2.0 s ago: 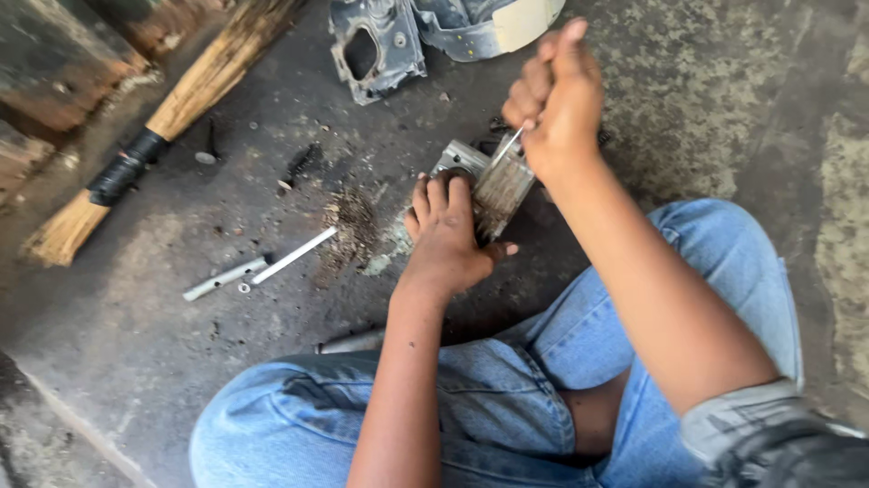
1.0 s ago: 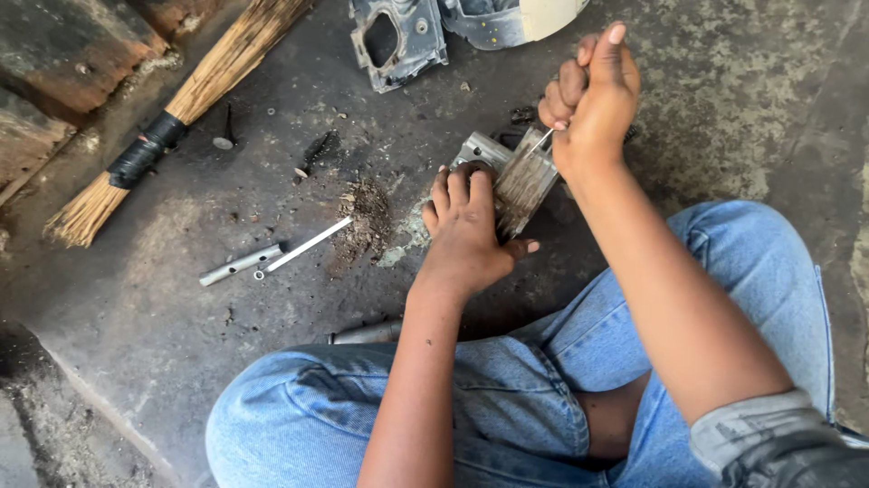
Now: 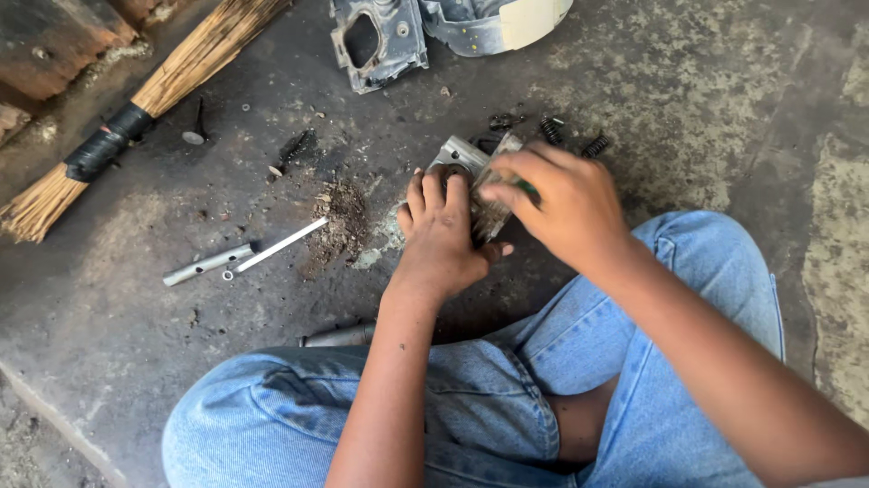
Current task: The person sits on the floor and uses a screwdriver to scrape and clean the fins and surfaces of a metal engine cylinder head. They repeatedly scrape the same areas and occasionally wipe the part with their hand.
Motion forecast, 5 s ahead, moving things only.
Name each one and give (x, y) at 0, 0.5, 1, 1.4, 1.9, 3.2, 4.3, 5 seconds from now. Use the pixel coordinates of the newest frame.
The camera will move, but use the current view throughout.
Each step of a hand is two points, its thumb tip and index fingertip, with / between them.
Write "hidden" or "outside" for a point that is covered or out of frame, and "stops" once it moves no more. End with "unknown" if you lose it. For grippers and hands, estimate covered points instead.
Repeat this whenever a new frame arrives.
green-handled screwdriver: (519, 187) (519, 222) (552, 191) (524, 220) (534, 205) (531, 210) (528, 217) (561, 187)
right hand: (496, 189)/(505, 168) (511, 216)/(506, 202) (527, 198)/(516, 183) (516, 207)/(507, 199) (520, 204)/(509, 198) (521, 211)/(526, 204) (523, 218)/(527, 213) (543, 195)/(552, 192)

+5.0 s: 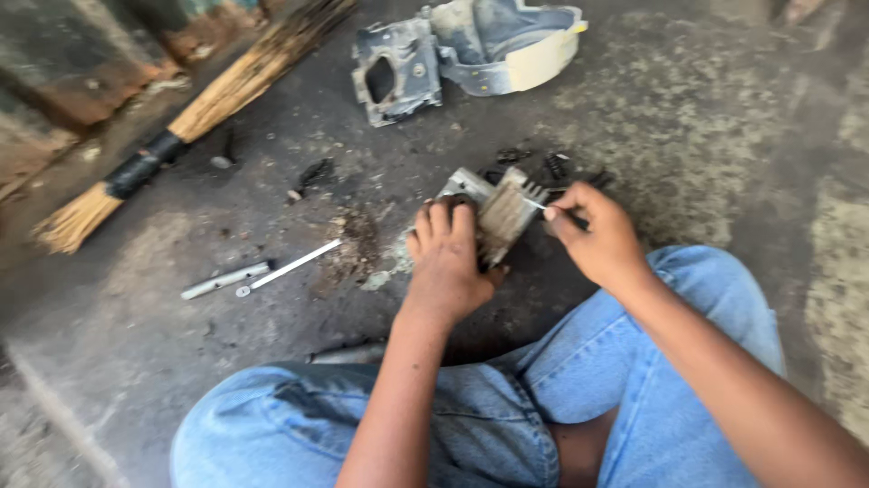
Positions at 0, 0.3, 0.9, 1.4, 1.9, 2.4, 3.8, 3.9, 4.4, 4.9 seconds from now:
green-handled screwdriver: (561, 214) (566, 217) (548, 234) (562, 226) (549, 210) (546, 219) (570, 199) (566, 196) (569, 197) (582, 218)
left hand: (498, 274)/(467, 207) (501, 270)/(465, 202) (498, 270)/(463, 201) (502, 271)/(467, 203) (502, 271)/(467, 201) (502, 267)/(477, 202) (508, 262)/(476, 207) stops
right hand: (544, 221)/(552, 218) (550, 232)/(553, 228) (533, 242)/(539, 237) (543, 232)/(552, 226) (536, 222)/(543, 211) (533, 219)/(542, 218) (562, 183)/(562, 201) (554, 183)/(562, 202) (548, 194)/(536, 201) (552, 203)/(540, 208)

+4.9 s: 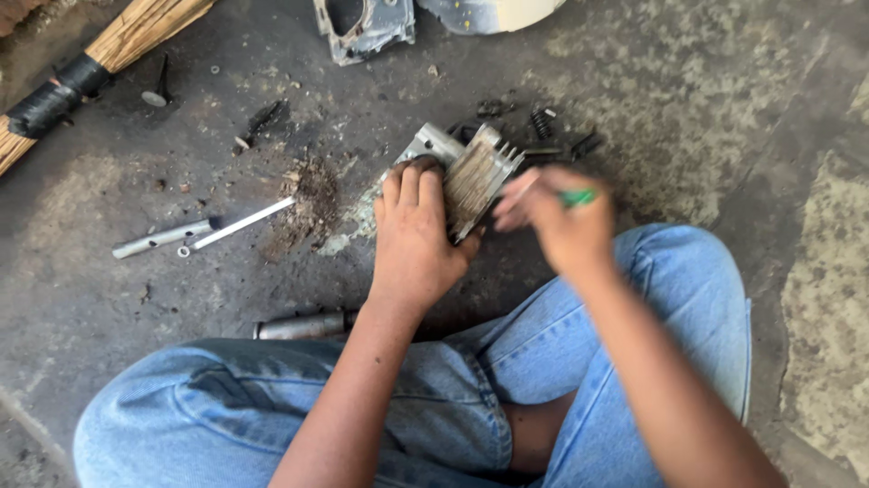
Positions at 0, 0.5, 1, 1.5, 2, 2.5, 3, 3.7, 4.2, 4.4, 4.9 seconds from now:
green-handled screwdriver: (559, 198) (556, 191) (554, 186) (546, 213) (532, 220) (547, 180) (551, 163) (545, 179) (559, 165) (562, 172) (541, 198)
right hand: (528, 177)/(514, 182) (534, 177)/(516, 188) (519, 171)/(504, 184) (519, 187)/(503, 196) (507, 197)/(495, 210) (526, 168)/(531, 172) (528, 148)/(532, 164) (518, 169)/(534, 186) (532, 157)/(548, 179) (533, 150)/(548, 173) (522, 173)/(531, 191)

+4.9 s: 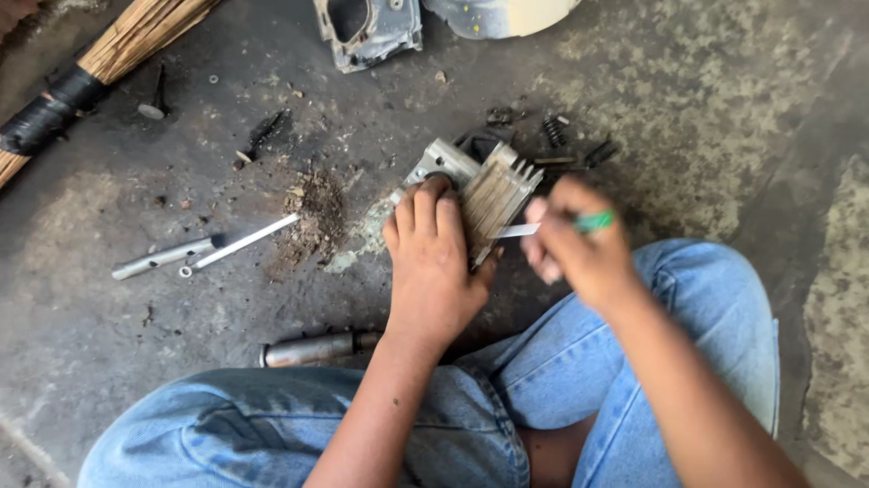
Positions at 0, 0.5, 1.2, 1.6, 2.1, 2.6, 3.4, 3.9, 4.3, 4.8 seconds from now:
finned metal cylinder head: (475, 194) (478, 193) (480, 197) (485, 200) (482, 199) (480, 197) (482, 194) (454, 178) (458, 193) (456, 198)
green-handled screwdriver: (563, 225) (558, 233) (594, 201) (569, 236) (582, 229) (620, 183) (562, 225) (478, 193) (503, 231) (547, 222)
left hand: (492, 258)/(453, 193) (493, 260)/(456, 190) (488, 287)/(453, 194) (484, 299)/(456, 201) (478, 291)/(451, 211) (473, 288)/(451, 201) (475, 286)/(451, 199) (449, 257)/(420, 190) (459, 277)/(425, 199) (462, 275)/(423, 210)
right hand: (543, 198)/(553, 218) (533, 200)/(553, 230) (561, 194)/(571, 213) (546, 210)/(568, 231) (550, 218)/(561, 236) (610, 176)/(602, 175) (537, 216)/(541, 214) (471, 219)/(487, 218) (486, 211)/(498, 208) (524, 204)/(527, 213)

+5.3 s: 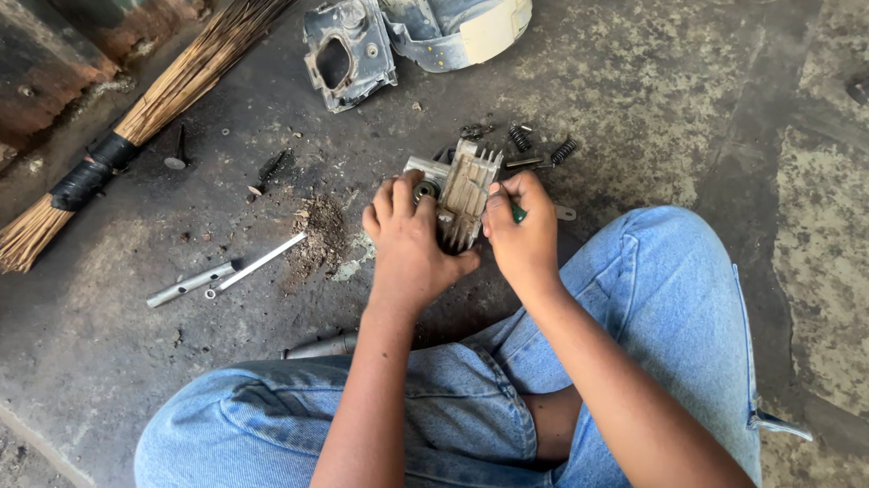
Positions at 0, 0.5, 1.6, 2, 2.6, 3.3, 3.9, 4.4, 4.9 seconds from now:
green-handled screwdriver: (511, 206) (486, 209) (510, 191) (493, 208) (494, 205) (502, 205) (497, 212) (496, 199) (502, 214)
left hand: (469, 256)/(431, 207) (474, 245)/(436, 193) (482, 251)/(437, 206) (480, 240)/(448, 209) (484, 239)/(455, 215) (481, 236)/(447, 219) (487, 229)/(457, 221) stops
right hand: (490, 189)/(496, 202) (478, 182)/(488, 188) (491, 184)/(501, 181) (480, 192)/(495, 194) (479, 181)/(492, 190) (487, 186)/(503, 194) (483, 198)/(501, 206) stops

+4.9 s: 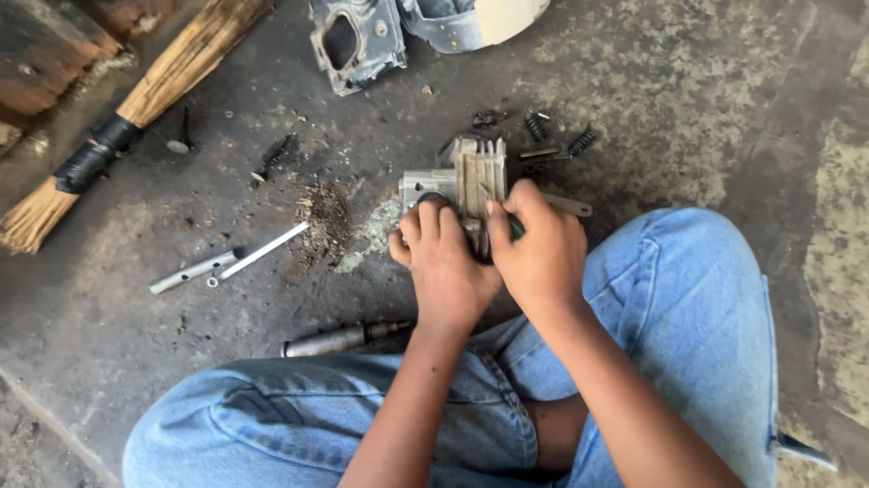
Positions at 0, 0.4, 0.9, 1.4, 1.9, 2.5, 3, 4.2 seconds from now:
finned metal cylinder head: (456, 194) (453, 189) (450, 192) (448, 190) (459, 203) (454, 199) (436, 207) (476, 222)
green-handled screwdriver: (508, 218) (490, 207) (503, 202) (506, 193) (507, 217) hidden hidden (532, 140)
left hand: (495, 229)/(458, 216) (495, 237)/(461, 216) (497, 244)/(458, 217) (503, 251)/(456, 226) (503, 260)/(461, 227) (491, 258)/(457, 226) (478, 241)/(449, 230) (504, 290)/(465, 236)
right hand: (491, 203)/(513, 210) (479, 187)/(496, 191) (485, 188)/(504, 192) (487, 191)/(504, 194) (482, 194)/(494, 190) (486, 202)/(501, 197) (477, 210)/(488, 204) (543, 231)/(529, 227)

